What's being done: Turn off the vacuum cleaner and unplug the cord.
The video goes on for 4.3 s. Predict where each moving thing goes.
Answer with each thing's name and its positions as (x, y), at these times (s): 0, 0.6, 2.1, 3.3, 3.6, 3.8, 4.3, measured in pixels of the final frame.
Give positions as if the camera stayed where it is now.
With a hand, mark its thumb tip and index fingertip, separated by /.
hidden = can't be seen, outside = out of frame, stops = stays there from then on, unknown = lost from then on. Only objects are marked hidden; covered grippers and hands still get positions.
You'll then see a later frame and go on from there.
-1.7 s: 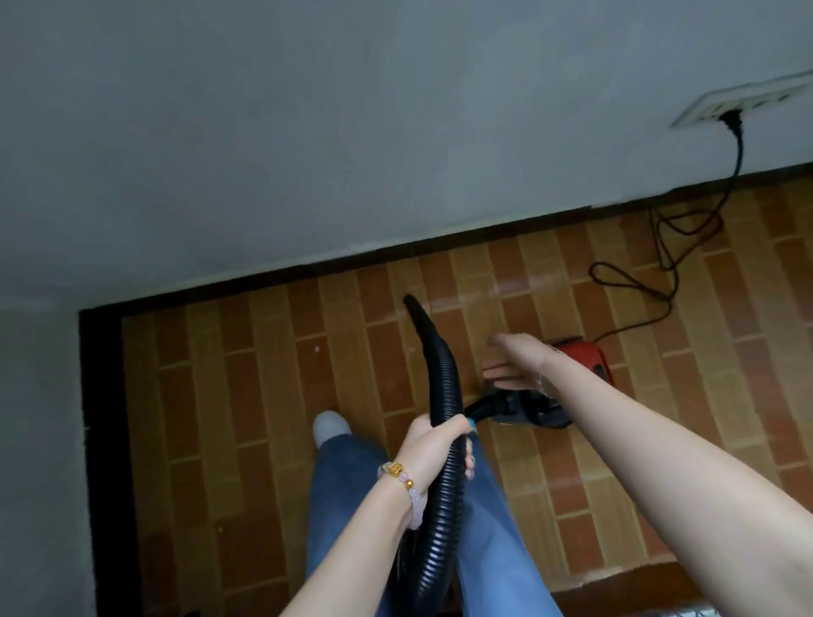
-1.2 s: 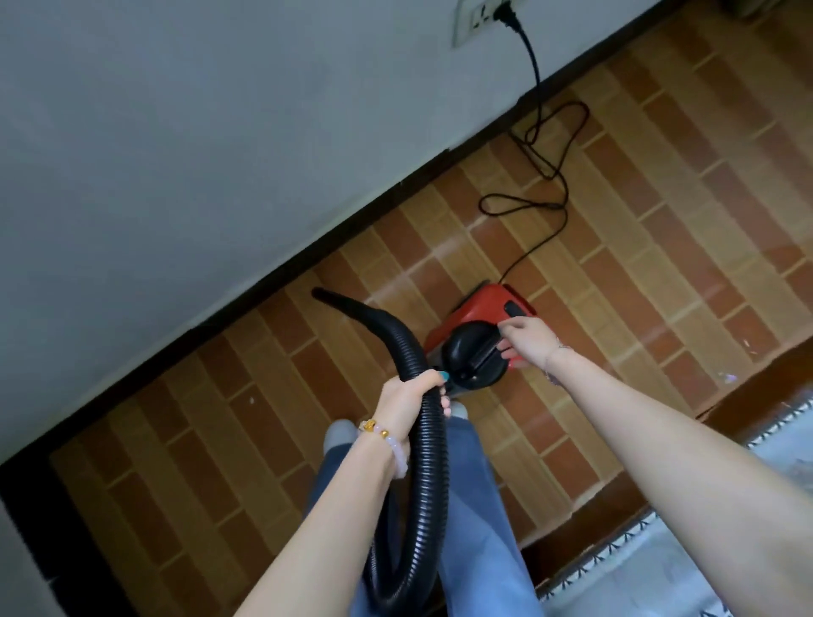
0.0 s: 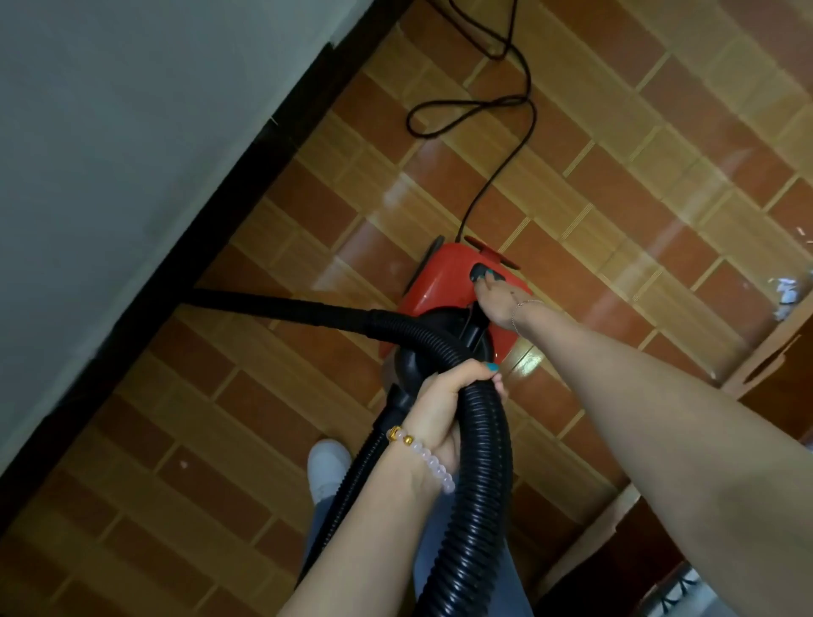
black ribbed vacuum hose with nozzle: (484, 452) (414, 571) hidden hidden hidden hidden hidden
left hand: (506, 374)/(504, 380) (456, 436)/(441, 431) unknown
right hand: (482, 288)/(486, 289) (492, 309)/(495, 336) unknown

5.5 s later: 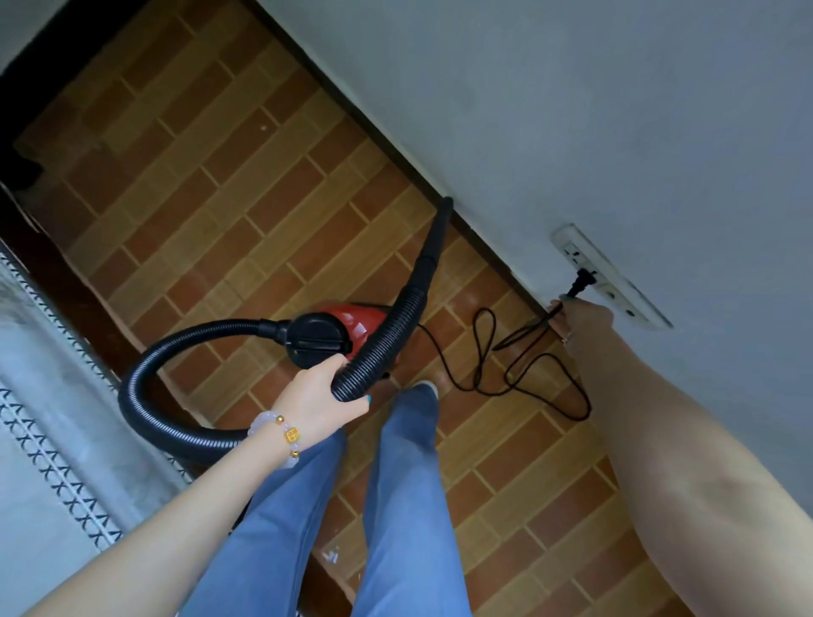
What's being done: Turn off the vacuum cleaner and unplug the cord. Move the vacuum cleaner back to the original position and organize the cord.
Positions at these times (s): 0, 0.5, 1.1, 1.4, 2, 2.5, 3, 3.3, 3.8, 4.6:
red canister vacuum cleaner: (333, 336) (333, 336) (333, 336) (333, 336) (333, 336) (333, 336) (337, 338) (344, 340) (339, 334) (278, 382)
black ribbed vacuum hose with nozzle: (346, 385) (331, 381) (226, 367) (120, 379) (113, 358) (214, 341) (228, 350) (213, 351) (114, 395) outside
black power cord with plug: (514, 356) (502, 357) (466, 362) (426, 373) (424, 341) (440, 339) (446, 347) (451, 351) (456, 346) (469, 312)
left hand: (366, 398)/(354, 390) (351, 390)/(340, 386) (247, 377)/(241, 378) (146, 388)/(140, 387) (132, 361)/(127, 363) (225, 344)/(217, 340) (238, 358)/(233, 350) (222, 354)/(219, 346) (126, 400)/(118, 398) outside
right hand: (553, 296)/(551, 299) (532, 323)/(532, 321) (437, 323)/(427, 330) (360, 338)/(354, 337) (282, 328)/(281, 331) (311, 326)/(312, 328) (296, 342)/(310, 338) (308, 357)/(318, 340) (275, 358)/(287, 339) (95, 393)/(117, 392)

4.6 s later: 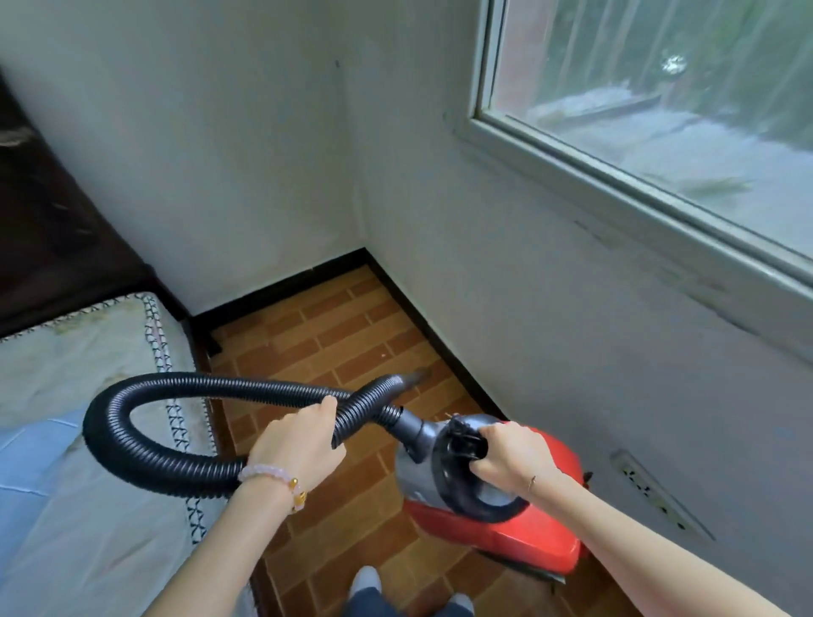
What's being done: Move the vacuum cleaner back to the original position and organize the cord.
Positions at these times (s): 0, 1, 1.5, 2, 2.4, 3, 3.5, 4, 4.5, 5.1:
red canister vacuum cleaner: (489, 494) (438, 381) (369, 315) (338, 258) (331, 227) (297, 217) (261, 230) (251, 273) (251, 296) (245, 297)
black ribbed vacuum hose with nozzle: (338, 426) (269, 321) (214, 279) (220, 250) (230, 243) (227, 251) (237, 271) (245, 297) (257, 324) (262, 319)
black power cord with plug: (586, 481) hidden hidden hidden hidden hidden (241, 193) (249, 232) (254, 255) (257, 259)
left hand: (339, 428)/(336, 410) (279, 315)/(277, 303) (218, 273)/(214, 265) (226, 248)/(215, 244) (241, 241)/(230, 240) (235, 246)/(226, 254) (244, 264)/(238, 274) (251, 290)/(247, 294) (261, 318)/(258, 325) (265, 315)/(261, 319)
right hand: (479, 453)/(486, 454) (408, 334)/(414, 333) (336, 274)/(341, 273) (312, 235)/(310, 238) (310, 216)/(307, 222) (285, 218)/(284, 223) (265, 239)/(262, 247) (264, 277)/(258, 289) (265, 298)/(257, 310) (263, 301)/(256, 311)

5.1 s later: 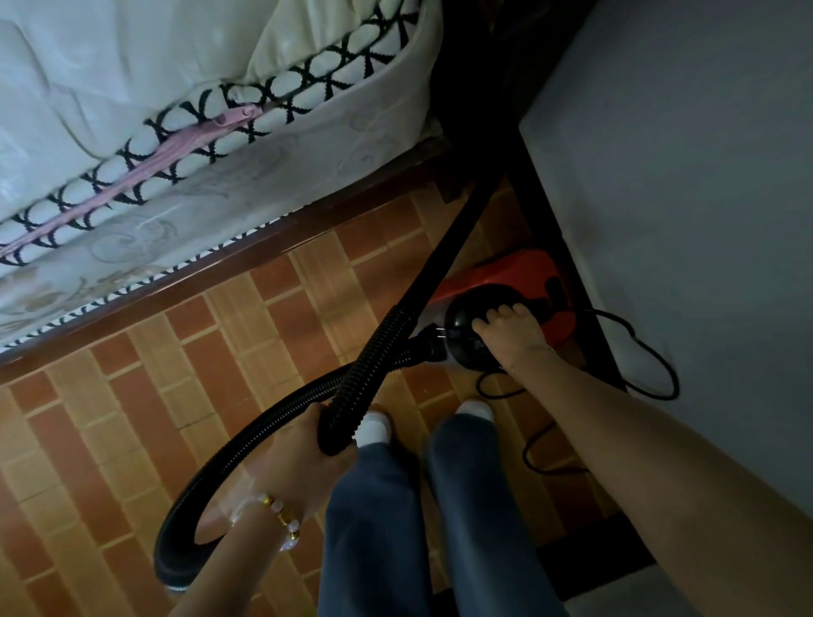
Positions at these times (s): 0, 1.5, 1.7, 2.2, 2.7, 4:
black ribbed vacuum hose with nozzle: (335, 433) (331, 453) (329, 442) (246, 355) (109, 248) outside
black power cord with plug: (635, 363) (545, 478) (548, 458) stops
left hand: (348, 442)/(341, 426) (357, 474)/(344, 441) (355, 479)/(343, 426) (245, 388)/(231, 289) (111, 286)/(78, 232) outside
right hand: (498, 340)/(480, 315) (535, 434)/(525, 399) (432, 410)/(433, 314) (403, 284)/(393, 249) (492, 110)/(469, 30) outside

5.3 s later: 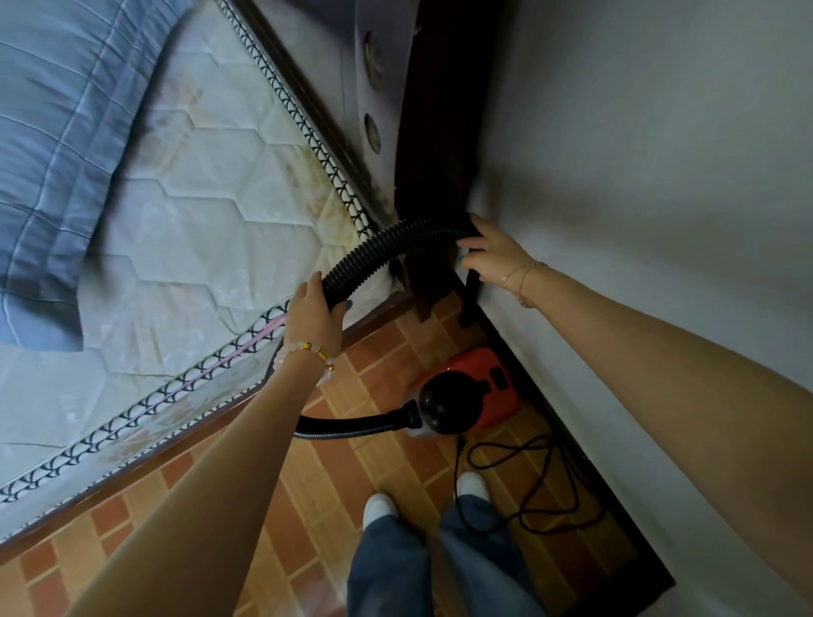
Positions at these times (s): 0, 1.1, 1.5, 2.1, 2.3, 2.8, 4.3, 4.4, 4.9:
red canister vacuum cleaner: (457, 397) (457, 397) (457, 397) (457, 397) (455, 392) (437, 367) (445, 368) stops
black ribbed vacuum hose with nozzle: (340, 282) (267, 379) (379, 393) (403, 422) (397, 420) (366, 388) (338, 435) (332, 426) (297, 328)
left hand: (347, 299)/(322, 274) (249, 406)/(246, 369) (378, 418)/(372, 363) (405, 439)/(396, 410) (394, 435)/(393, 408) (361, 398)/(367, 373) (325, 468)/(322, 417) (318, 452)/(312, 404) (279, 355)/(271, 318)
right hand: (463, 263)/(466, 214) (433, 348)/(435, 326) (458, 383)/(460, 374) (476, 402)/(473, 404) (462, 396)/(464, 397) (440, 368)/(443, 366) (341, 447)/(326, 406) (338, 428)/(324, 392) (414, 296)/(419, 265)

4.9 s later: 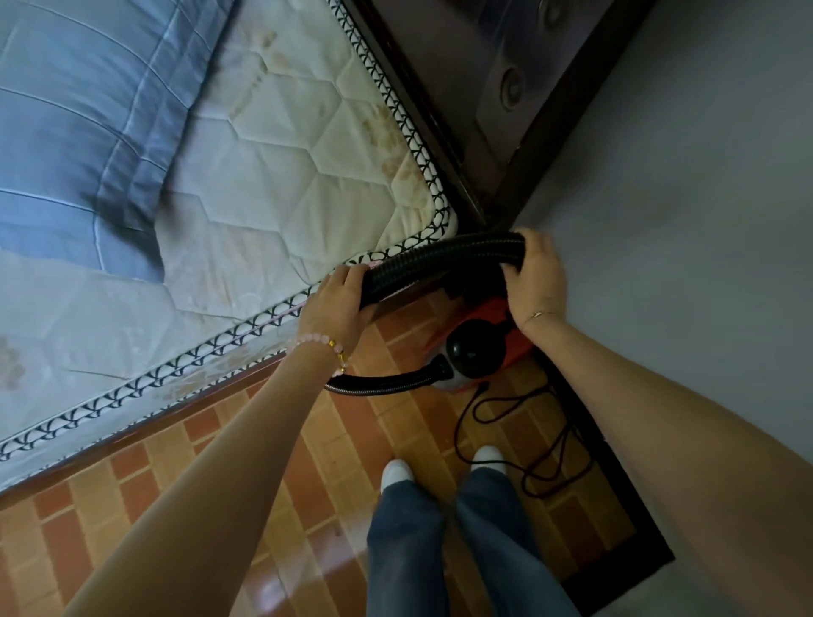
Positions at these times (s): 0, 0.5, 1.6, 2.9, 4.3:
black ribbed vacuum hose with nozzle: (376, 282) (353, 249) (355, 369) (409, 386) (409, 386)
black power cord with plug: (527, 439) (527, 439) (527, 439) (571, 445) (603, 448)
left hand: (374, 303)/(366, 267) (347, 265)/(336, 245) (360, 389)/(354, 347) (493, 443)/(509, 429) (557, 439)/(562, 446)
right hand: (507, 260)/(514, 230) (484, 222)/(495, 196) (524, 369)/(535, 353) (575, 489)/(586, 473) (631, 466)/(624, 454)

